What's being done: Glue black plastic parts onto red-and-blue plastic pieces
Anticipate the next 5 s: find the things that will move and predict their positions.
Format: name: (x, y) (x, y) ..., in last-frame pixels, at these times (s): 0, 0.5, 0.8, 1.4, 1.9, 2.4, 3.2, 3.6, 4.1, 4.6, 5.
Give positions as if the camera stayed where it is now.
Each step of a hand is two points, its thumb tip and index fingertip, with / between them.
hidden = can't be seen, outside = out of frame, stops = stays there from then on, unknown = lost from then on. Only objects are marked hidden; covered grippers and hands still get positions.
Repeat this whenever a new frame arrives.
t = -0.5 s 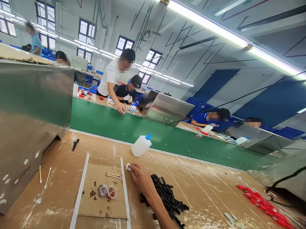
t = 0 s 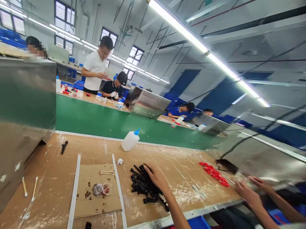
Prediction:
wooden cotton swab: hidden (111, 190) (110, 191) (109, 192) (112, 193) (108, 194) (115, 191) (114, 206) (108, 219) (107, 220) (107, 221)
right hand: (145, 164)/(146, 164) (117, 190)/(113, 188) (115, 190)/(112, 189) (114, 192)/(112, 192) (118, 192)/(117, 191) (112, 192)/(110, 193) (122, 191)/(120, 190) (121, 207)/(119, 206) (115, 217)/(112, 216) (114, 219)/(112, 216) (114, 221)/(111, 219)

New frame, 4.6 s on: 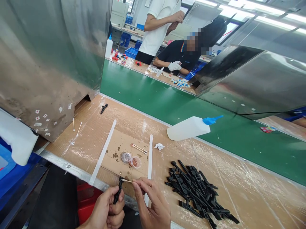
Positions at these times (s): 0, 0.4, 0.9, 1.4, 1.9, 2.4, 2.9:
wooden cotton swab: (128, 181) (128, 182) (126, 181) (125, 182) (126, 184) (127, 183) (143, 174)
right hand: (136, 186)/(134, 182) (135, 187)/(133, 184) (132, 186)/(130, 184) (134, 189)/(129, 184) (134, 189)/(130, 185) (135, 190)/(131, 185) (149, 180)/(147, 174)

